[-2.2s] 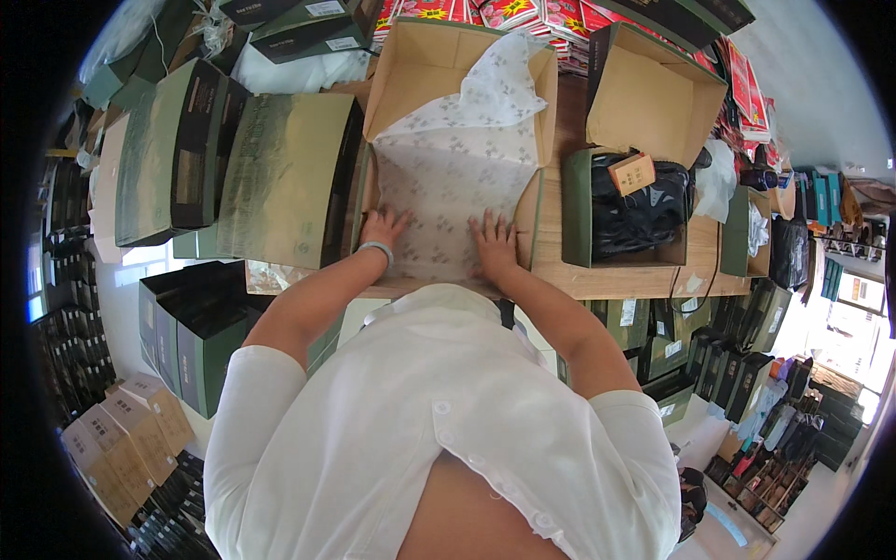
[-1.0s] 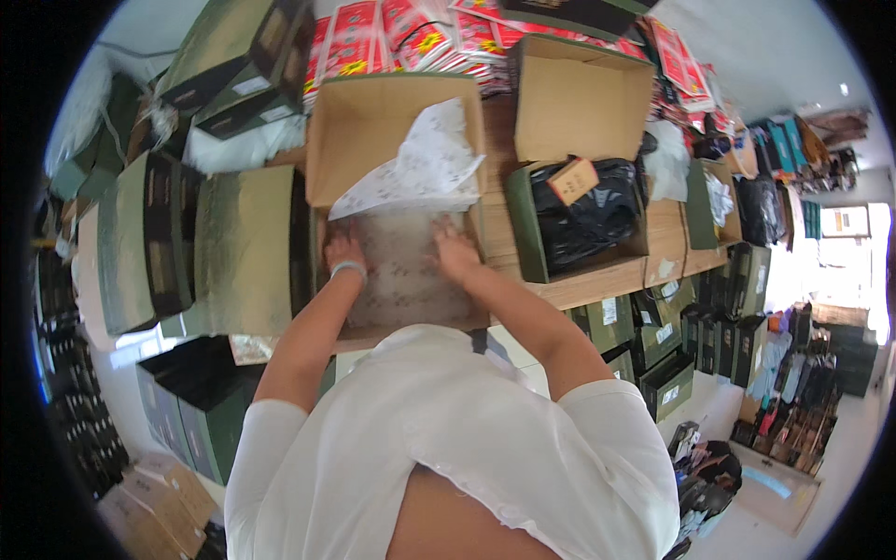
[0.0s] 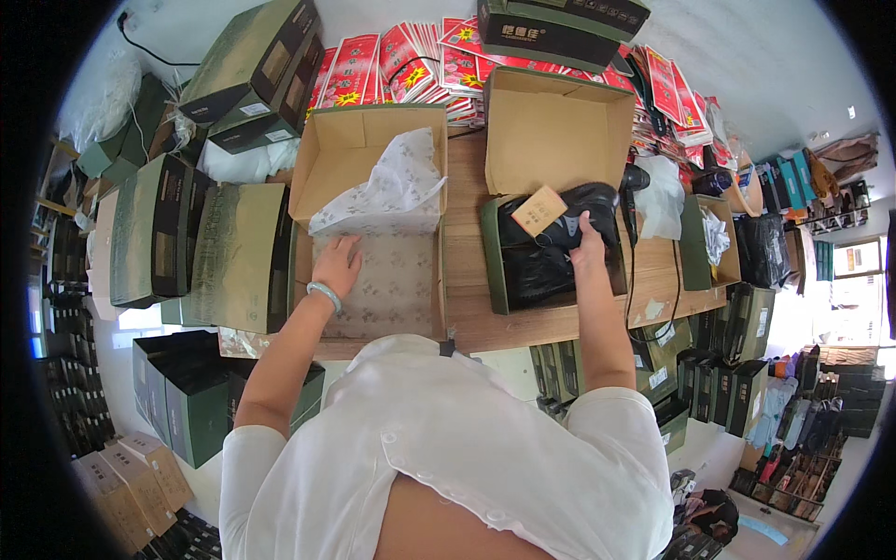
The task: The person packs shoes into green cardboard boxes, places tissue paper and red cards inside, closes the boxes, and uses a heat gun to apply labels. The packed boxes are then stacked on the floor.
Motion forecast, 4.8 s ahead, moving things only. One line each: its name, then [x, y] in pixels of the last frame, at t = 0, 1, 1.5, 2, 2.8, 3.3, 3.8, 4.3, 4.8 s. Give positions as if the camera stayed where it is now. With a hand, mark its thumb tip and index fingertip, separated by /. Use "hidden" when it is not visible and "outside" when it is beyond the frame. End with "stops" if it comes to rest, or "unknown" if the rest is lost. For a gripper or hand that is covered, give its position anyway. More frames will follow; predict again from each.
white patterned tissue paper: [381, 235] [387, 186] stops
black sneaker: [563, 217] [363, 283] [370, 261] [373, 247] [373, 250] [372, 244] [374, 240] [363, 237] [363, 237]
black sneaker: [542, 273] [542, 273] [542, 273] [542, 273] [542, 273] [542, 273] [542, 273] [546, 264] [362, 290]
left hand: [357, 256]/[355, 240] [348, 281]/[372, 278] [336, 263]/[356, 252] [338, 263]/[351, 258] [339, 255]/[344, 262] [348, 242]/[340, 254] [340, 251]/[335, 260] [364, 321]/[361, 321] [365, 327]/[364, 321]
right hand: [585, 209]/[578, 210] [419, 281]/[402, 269] [410, 261]/[395, 257] [410, 245]/[398, 243] [411, 285]/[414, 284] [390, 327]/[394, 326] [508, 271]/[507, 252] [571, 289]/[578, 257] [397, 314]/[410, 263]

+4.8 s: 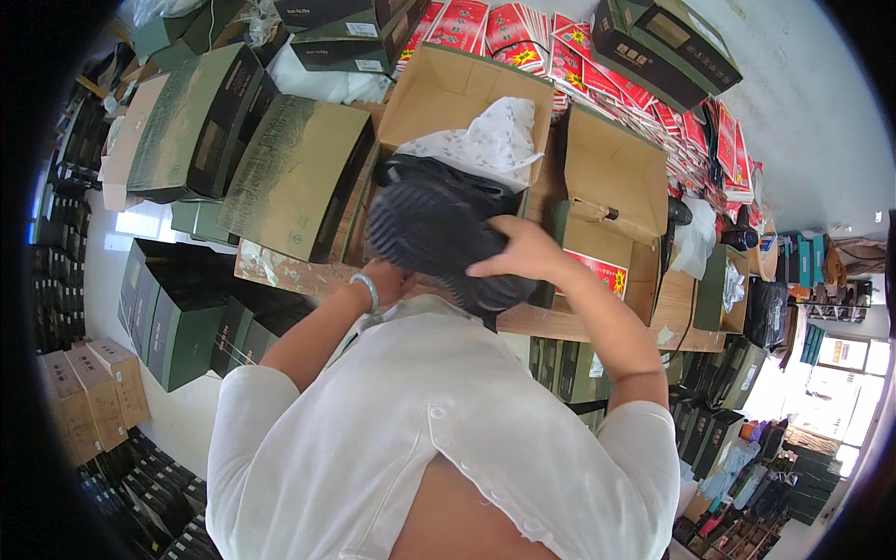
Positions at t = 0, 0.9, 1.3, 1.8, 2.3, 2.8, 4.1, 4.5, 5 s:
black sneaker: [445, 241] [413, 247] [418, 249] [433, 266] stops
large red printed packet: [598, 276] [598, 276] [598, 276] [584, 278] [597, 260] [522, 215] [434, 226] stops
small red card: hidden hidden hidden hidden [616, 289] [616, 289] [602, 286] [502, 262] [426, 273]
left hand: [414, 281]/[410, 275] [399, 298]/[407, 285] [399, 295]/[406, 282] [404, 248]/[410, 224] [394, 248]/[398, 228] [405, 257]/[409, 246] [404, 261]/[417, 244] [410, 259]/[416, 230] [383, 242]/[386, 216]
right hand: [478, 274]/[492, 229] [427, 265]/[446, 236] [425, 275]/[432, 243] [582, 279]/[595, 253] [608, 272]/[614, 266] [548, 237]/[560, 224] [607, 287]/[610, 302] [519, 270]/[521, 264] [442, 281]/[446, 271]

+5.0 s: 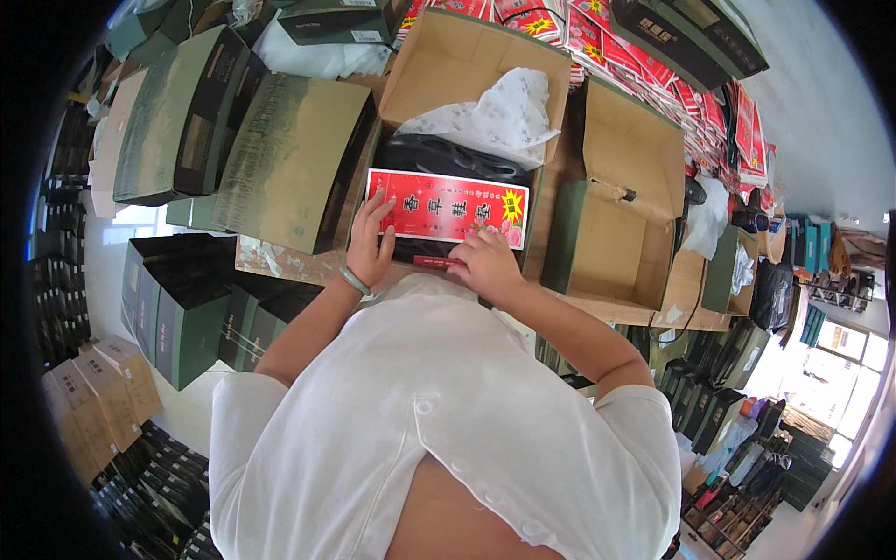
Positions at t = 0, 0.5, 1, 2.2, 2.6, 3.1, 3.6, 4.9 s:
green shoebox with landscape-print lid: [462, 154] [462, 154] [462, 154] [462, 154] [457, 150] [459, 149] [457, 144] [450, 196]
white patterned tissue paper: [483, 123] [483, 121] [453, 200] [445, 219] [447, 208] [446, 202] [446, 202] hidden
left hand: [390, 230]/[392, 203] [424, 161]/[425, 148] [386, 203]/[392, 195] [392, 271]/[390, 256] [398, 288]/[382, 263] [382, 287]/[366, 266] [381, 279]/[364, 266] [376, 236]/[357, 214]
right hand: [453, 270]/[457, 258] [532, 135]/[536, 127] [417, 258]/[418, 243] [456, 286]/[463, 269] [442, 290]/[461, 283] [459, 289]/[481, 287] [467, 276]/[489, 288] [514, 238]/[544, 222]

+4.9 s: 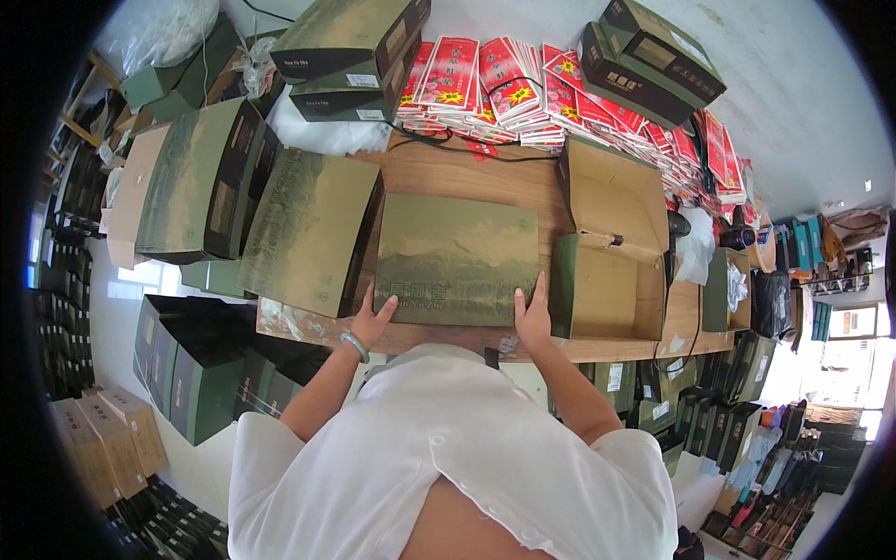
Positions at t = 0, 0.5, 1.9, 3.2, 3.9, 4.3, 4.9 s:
green shoebox with landscape-print lid: [456, 259] [472, 248] hidden hidden hidden hidden hidden
green and gray shoebox with barcode label: [612, 245] [612, 245] [614, 253] [513, 220] [672, 259] [679, 268] [654, 262]
black hair dryer: [678, 224] [678, 224] [678, 224] [678, 224] [648, 218] [676, 219] [692, 268]
left hand: [393, 299]/[374, 279] [384, 279]/[390, 277] [526, 322]/[514, 317] [446, 232]/[426, 226] [607, 315]/[611, 232] [601, 319]/[624, 248] [581, 303]/[610, 243]
right hand: [518, 291]/[544, 274] [525, 295]/[550, 281] [642, 228]/[642, 232] [661, 278]/[664, 259] [643, 253]/[650, 249] [670, 255]/[670, 254] [693, 314]/[688, 301]

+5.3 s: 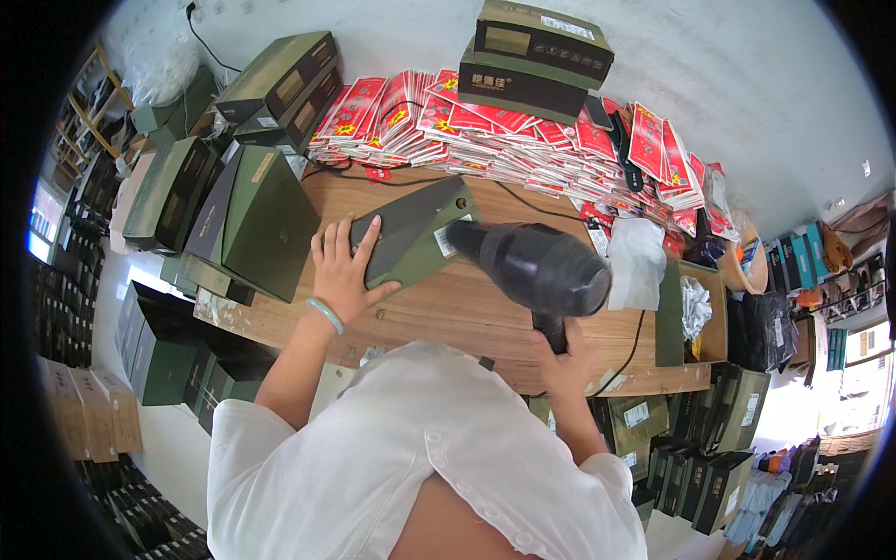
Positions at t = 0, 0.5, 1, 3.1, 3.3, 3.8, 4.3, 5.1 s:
black hair dryer: [536, 266] [539, 275] [546, 283] [539, 264] [541, 263] [554, 255] [554, 254] [534, 277]
right hand: [531, 333]/[552, 312] [529, 338]/[549, 317] [529, 351]/[552, 330] [522, 333]/[546, 309] [521, 333]/[545, 309] [533, 329]/[558, 304] [534, 328]/[561, 303] [516, 346]/[538, 323]

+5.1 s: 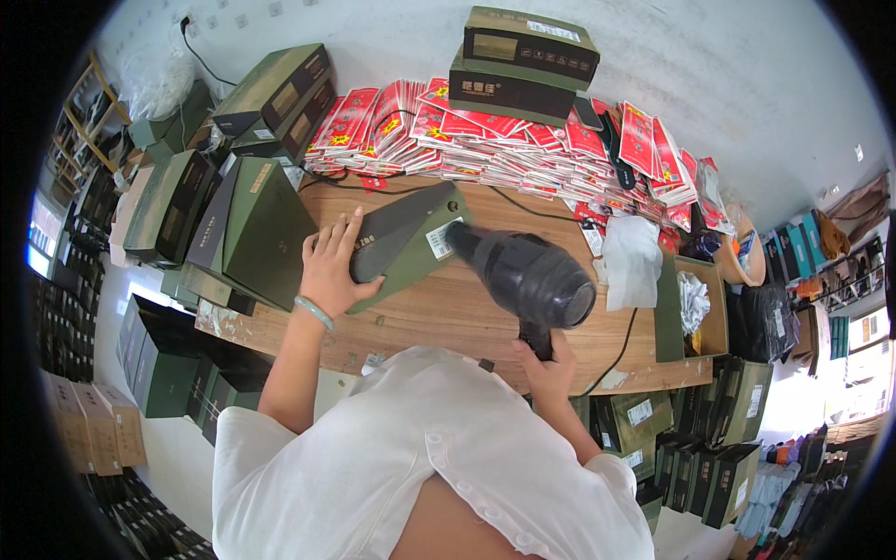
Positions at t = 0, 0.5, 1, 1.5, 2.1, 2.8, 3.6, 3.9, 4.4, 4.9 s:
green and gray shoebox with barcode label: [403, 242] [404, 239] [403, 240] [402, 240] [401, 239] [401, 239] [401, 239] [401, 239] [409, 275] [415, 280]
black hair dryer: [528, 274] [532, 281] [525, 269] [529, 255] [532, 247] [531, 272] [527, 254] [538, 251] [588, 244] [574, 267]
right hand: [513, 343]/[534, 321] [519, 350]/[540, 329] [515, 342]/[538, 318] [517, 327]/[539, 304] [520, 324]/[544, 297] [520, 341]/[541, 319] [523, 328]/[544, 303] [526, 320]/[544, 300] [593, 280]/[579, 292] [572, 292]/[566, 299]

